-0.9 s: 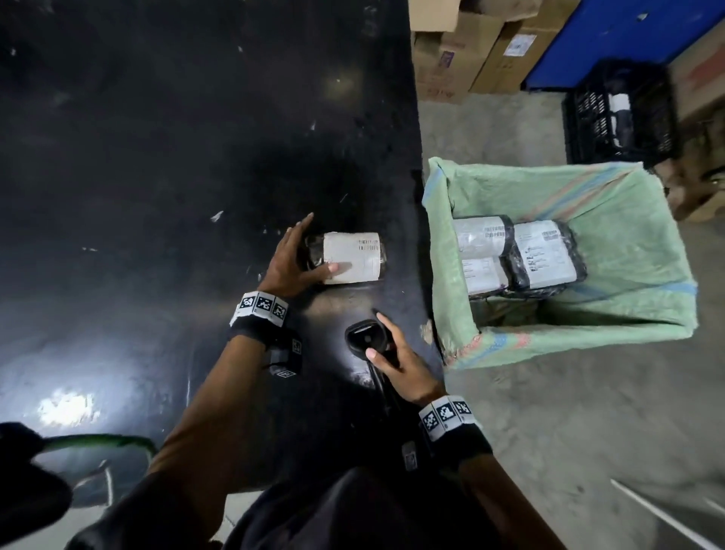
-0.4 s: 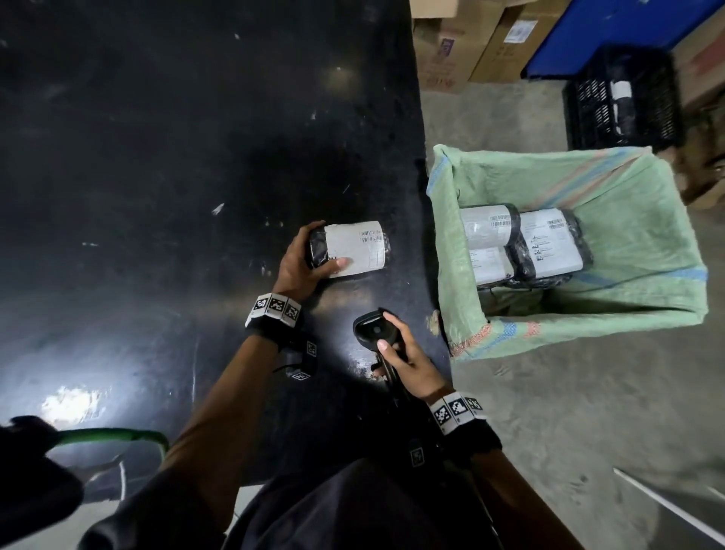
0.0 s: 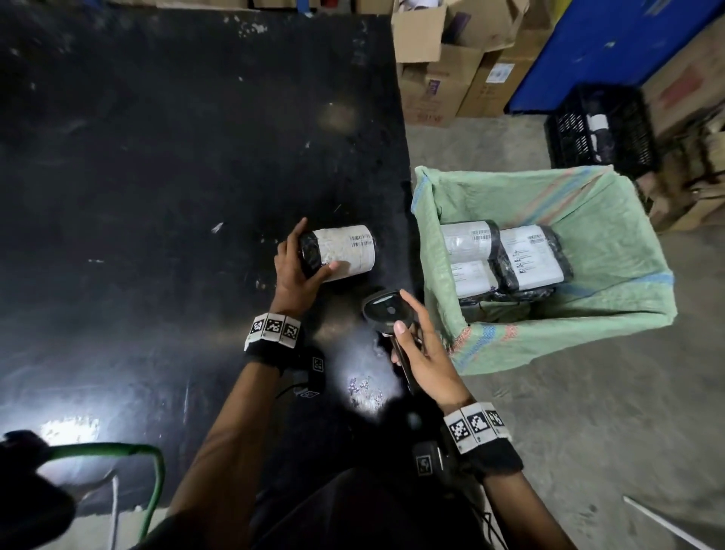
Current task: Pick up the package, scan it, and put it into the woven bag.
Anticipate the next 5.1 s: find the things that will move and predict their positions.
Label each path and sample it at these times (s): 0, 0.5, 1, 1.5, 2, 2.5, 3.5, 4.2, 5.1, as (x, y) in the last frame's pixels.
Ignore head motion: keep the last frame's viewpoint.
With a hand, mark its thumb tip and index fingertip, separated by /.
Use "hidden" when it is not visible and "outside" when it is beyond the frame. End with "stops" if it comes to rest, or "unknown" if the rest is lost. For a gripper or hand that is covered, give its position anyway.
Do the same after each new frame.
black package with white label: (339, 252) (360, 244) (353, 252) (349, 257) (346, 260) (305, 280) (362, 289) (527, 234) (537, 231)
black handheld barcode scanner: (392, 320) (418, 286) (419, 289) (416, 293) (415, 294) (391, 315) (372, 339) stops
left hand: (337, 264)/(305, 225) (355, 261)/(314, 217) (350, 268)/(308, 225) (347, 275)/(306, 229) (344, 279)/(302, 233) (305, 296)/(268, 261) (355, 303)/(320, 259) (518, 245)/(481, 199) (477, 255)/(446, 222)
right hand: (396, 323)/(402, 290) (442, 295)/(440, 256) (445, 303)/(439, 260) (446, 307)/(438, 263) (443, 306)/(437, 262) (401, 316)/(401, 291) (408, 280)/(411, 241) (560, 223)/(552, 200) (555, 217)/(551, 207)

